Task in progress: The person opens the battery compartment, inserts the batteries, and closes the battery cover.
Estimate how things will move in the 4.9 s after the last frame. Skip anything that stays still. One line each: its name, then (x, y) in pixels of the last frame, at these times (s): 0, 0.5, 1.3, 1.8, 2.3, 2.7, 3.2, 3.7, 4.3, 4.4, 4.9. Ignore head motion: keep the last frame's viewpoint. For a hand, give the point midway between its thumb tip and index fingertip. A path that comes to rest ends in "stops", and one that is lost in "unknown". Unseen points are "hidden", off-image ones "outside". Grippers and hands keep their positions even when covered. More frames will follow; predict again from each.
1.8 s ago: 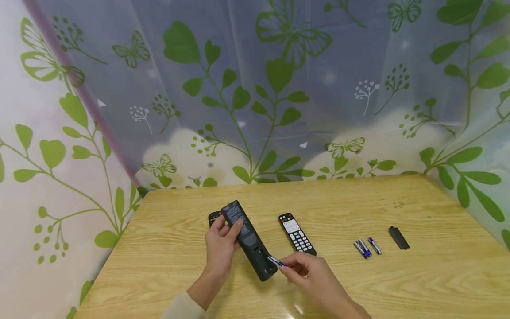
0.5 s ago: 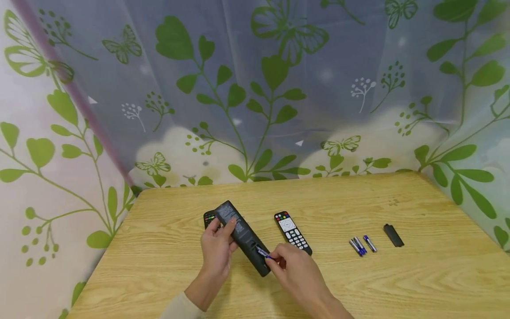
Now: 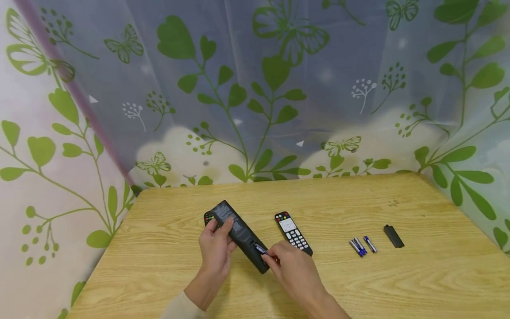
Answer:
right hand: (266, 255) (265, 253) (264, 245) (263, 245) (263, 245) (263, 247) (264, 248) (264, 250) (315, 228) (326, 224) (348, 237)

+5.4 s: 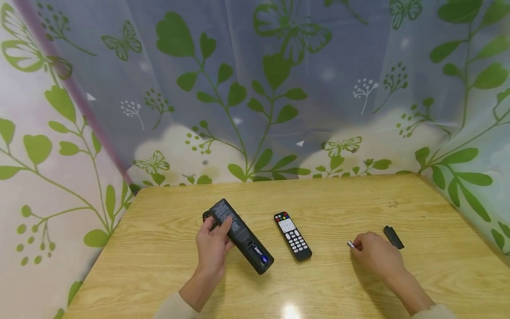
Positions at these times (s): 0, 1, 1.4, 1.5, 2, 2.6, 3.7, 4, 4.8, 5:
blue and silver battery: (352, 245) (349, 238) (332, 238) (330, 238) (312, 241) (296, 249) hidden hidden hidden hidden
right hand: (347, 246) (339, 233) (326, 233) (323, 234) (308, 235) (290, 244) (252, 250) (251, 247) stops

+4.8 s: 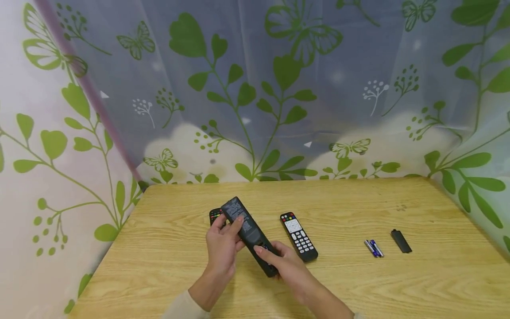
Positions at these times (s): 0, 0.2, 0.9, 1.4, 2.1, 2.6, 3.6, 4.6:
blue and silver battery: hidden hidden (274, 265) (275, 267) (272, 261) (271, 256) (267, 252) (266, 258)
blue and silver battery: hidden hidden (270, 267) (270, 269) (268, 266) (266, 259) (262, 255) (261, 261)
right hand: (258, 240) (257, 242) (256, 252) (256, 254) (254, 251) (267, 245) (370, 209) (388, 231)

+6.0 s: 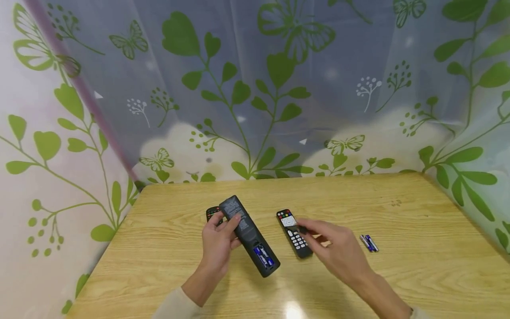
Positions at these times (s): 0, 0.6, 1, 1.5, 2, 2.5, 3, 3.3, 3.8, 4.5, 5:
black battery cover: (301, 229) (261, 256) (261, 258) (259, 258) (258, 255) (259, 253) (258, 249) (259, 255) (258, 247) (260, 236) (259, 248)
right hand: (299, 226) (264, 255) (266, 258) (265, 259) (265, 257) (263, 262) (261, 252) (254, 254) (251, 246) (249, 236) (249, 238)

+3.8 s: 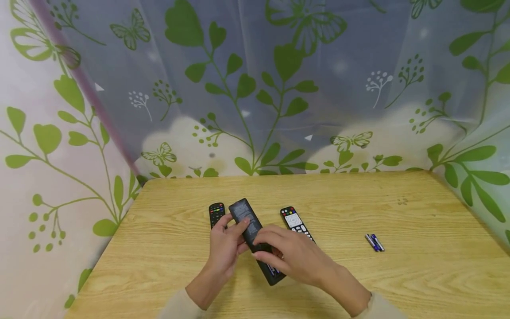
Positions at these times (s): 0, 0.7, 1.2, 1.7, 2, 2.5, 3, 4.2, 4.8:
long black remote control: (256, 240) (252, 230) (250, 231) (251, 232) (252, 232) (252, 234) (253, 233) (253, 228) (253, 228)
black battery cover: (264, 248) (266, 237) (265, 249) (263, 254) (265, 255) (264, 258) (266, 256) stops
right hand: (256, 245) (254, 235) (253, 236) (256, 242) (257, 242) (256, 246) (257, 242) (264, 242) (265, 242)

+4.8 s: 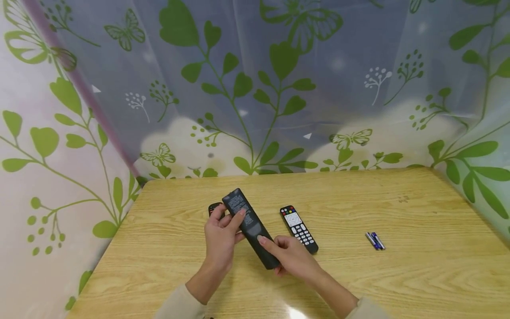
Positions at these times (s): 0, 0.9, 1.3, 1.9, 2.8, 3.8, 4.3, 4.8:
long black remote control: (252, 229) (249, 220) (255, 217) (253, 212) (249, 214) (251, 223) stops
black battery cover: (267, 253) (267, 242) hidden hidden hidden hidden hidden hidden
left hand: (241, 204) (239, 197) (236, 194) (243, 195) (241, 204) (244, 214) stops
right hand: (264, 242) (258, 229) (257, 225) (264, 217) (259, 215) (258, 222) stops

